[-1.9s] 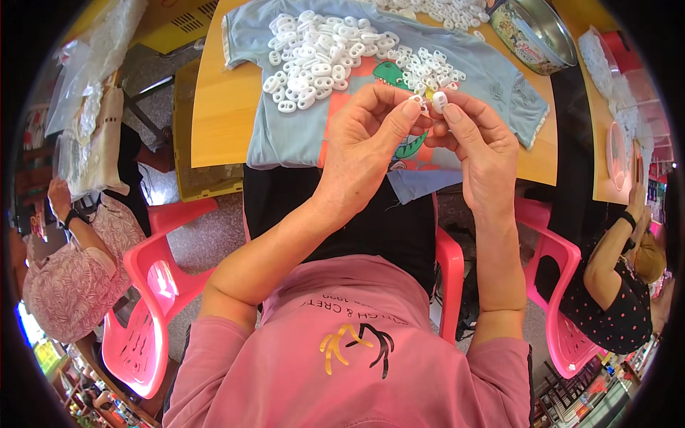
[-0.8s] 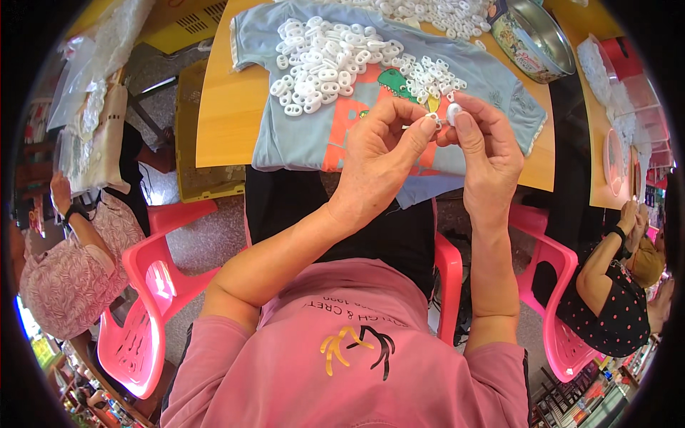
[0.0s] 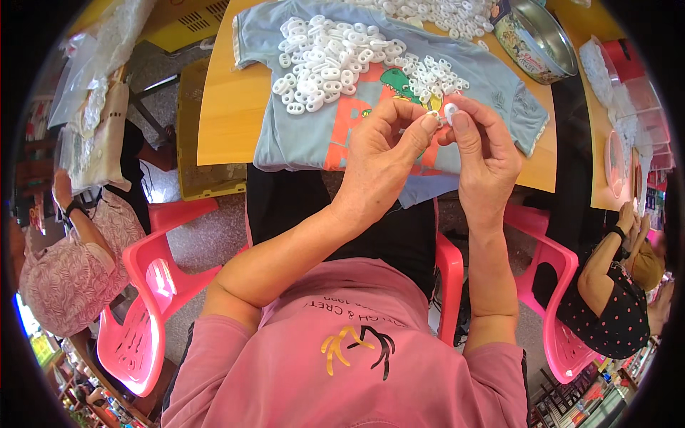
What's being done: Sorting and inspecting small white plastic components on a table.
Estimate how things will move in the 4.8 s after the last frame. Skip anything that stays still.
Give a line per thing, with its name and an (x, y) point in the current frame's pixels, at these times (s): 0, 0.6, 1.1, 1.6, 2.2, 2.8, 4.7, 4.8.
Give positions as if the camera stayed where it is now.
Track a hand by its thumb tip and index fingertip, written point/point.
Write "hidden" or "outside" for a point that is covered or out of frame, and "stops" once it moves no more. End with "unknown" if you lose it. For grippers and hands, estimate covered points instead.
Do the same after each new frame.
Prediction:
small white plastic insert: (432, 116) (427, 115) (427, 113) (427, 112) (422, 108) (422, 107) (417, 112) (420, 114)
white oval plastic shell: (451, 112) (454, 111) (446, 111) (432, 106) (463, 95) (458, 121) stops
left hand: (434, 120)/(432, 120) (428, 114)/(425, 120) (427, 117)/(427, 119) (427, 118)/(426, 118) (422, 111)/(418, 114) (417, 108)/(421, 113) (415, 119)/(414, 117) (418, 119)/(416, 117)
right hand: (458, 116)/(454, 100) (463, 116)/(456, 97) (457, 113)/(451, 97) (440, 113)/(436, 97) (470, 102)/(467, 84) (472, 119)/(471, 108) (467, 124)/(465, 109) (466, 124)/(463, 109)

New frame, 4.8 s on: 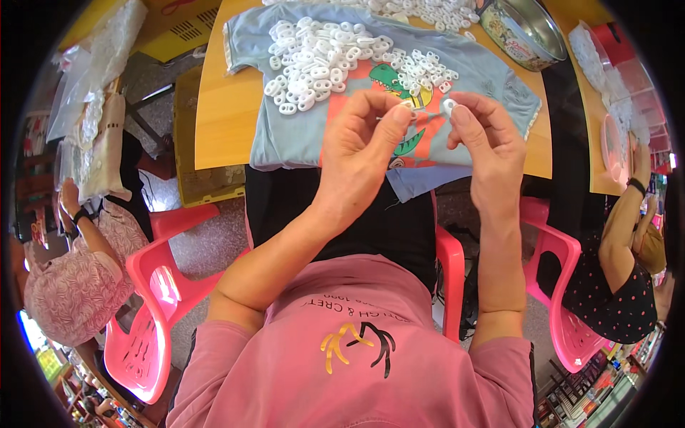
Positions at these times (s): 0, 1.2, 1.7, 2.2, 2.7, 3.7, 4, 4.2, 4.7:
white oval plastic shell: (448, 107) (437, 100) (429, 102) (414, 105) (409, 123) hidden hidden hidden hidden
left hand: (406, 111)/(405, 110) (415, 109)/(415, 109) (418, 108)/(415, 108) (407, 118)/(407, 112) (408, 128)/(426, 109) (177, 138)/(161, 133) (232, 140)/(224, 118) (355, 156)/(364, 136) (393, 145)/(399, 133)
right hand: (455, 113)/(451, 99) (449, 110)/(449, 91) (440, 114)/(437, 97) (427, 117)/(424, 99) (429, 126)/(429, 79) (391, 108)/(384, 96) (416, 82)/(417, 75) (421, 86)/(422, 79) (412, 79)/(419, 74)

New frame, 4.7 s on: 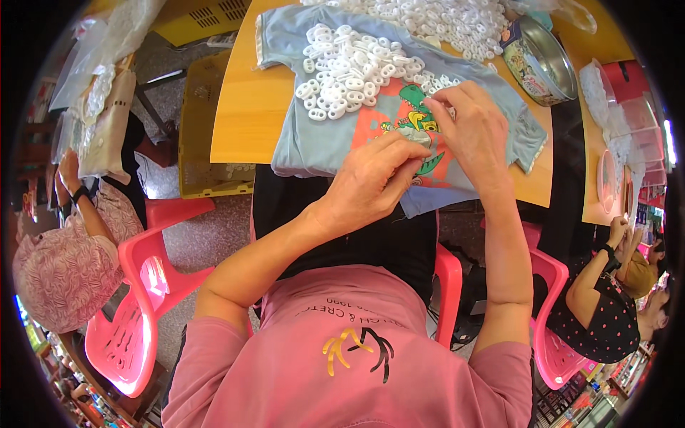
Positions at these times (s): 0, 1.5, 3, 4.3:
left hand: (415, 165)/(423, 155) (465, 158)/(460, 157) (461, 144)/(455, 146) (463, 143)/(457, 145)
right hand: (438, 103)/(444, 99) (478, 161)/(477, 154) (507, 135)/(511, 129) (475, 142)/(471, 134)

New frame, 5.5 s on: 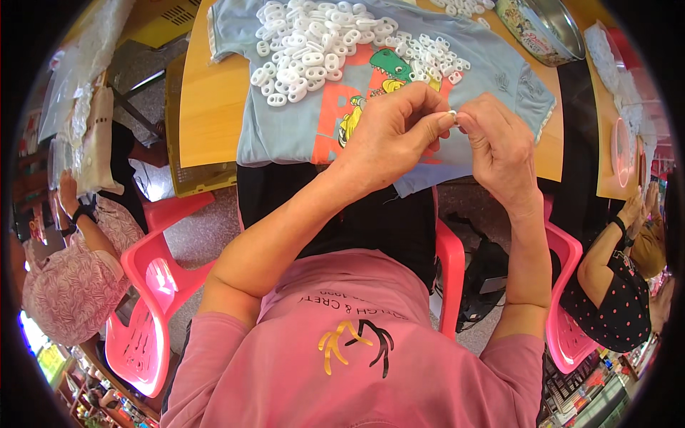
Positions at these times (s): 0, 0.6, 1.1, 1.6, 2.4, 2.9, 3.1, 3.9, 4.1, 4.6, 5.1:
small white plastic insert: (452, 116) (454, 116) (448, 89) (254, 112) (237, 124) (256, 115) (260, 113) (345, 100) (347, 101) (349, 99) (360, 91)
left hand: (453, 118)/(444, 121) (452, 114)/(444, 118) (443, 91)/(438, 98) (244, 118)/(253, 111) (227, 133)/(237, 128) (244, 123)/(256, 119) (249, 122)/(259, 117) (335, 106)/(341, 109) (337, 105)/(343, 109) (344, 101)/(347, 105) (358, 92)/(360, 100)
right hand: (462, 114)/(468, 116) (464, 121)/(469, 121) (454, 91)/(454, 99) (312, 104)/(306, 92) (296, 101)/(284, 91) (305, 107)/(287, 90) (306, 111)/(288, 98) (379, 89)/(368, 72) (381, 89)/(370, 74) (372, 92)/(366, 73) (381, 88)/(378, 73)

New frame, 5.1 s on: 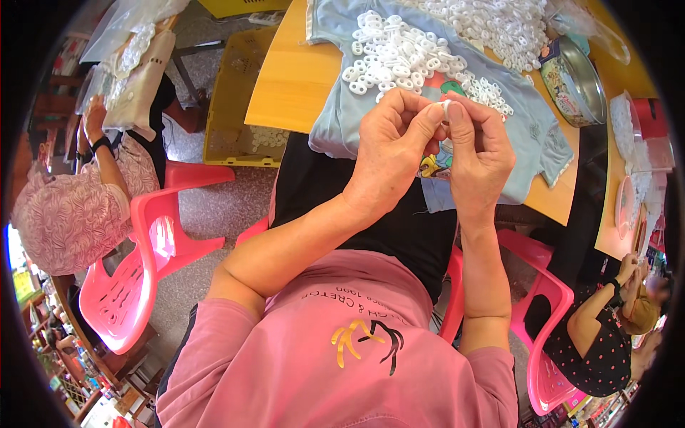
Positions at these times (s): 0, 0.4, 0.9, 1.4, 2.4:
white oval plastic shell: (447, 109) (443, 121) (424, 137) hidden hidden
left hand: (440, 107)/(436, 114) (425, 112)/(442, 107) (419, 140)/(451, 142) (313, 79)/(331, 63) (322, 96)/(330, 72)
right hand: (455, 109)/(453, 98) (458, 118)/(460, 87) (438, 141)/(464, 86) (455, 132)/(456, 85) (507, 125)/(512, 122)

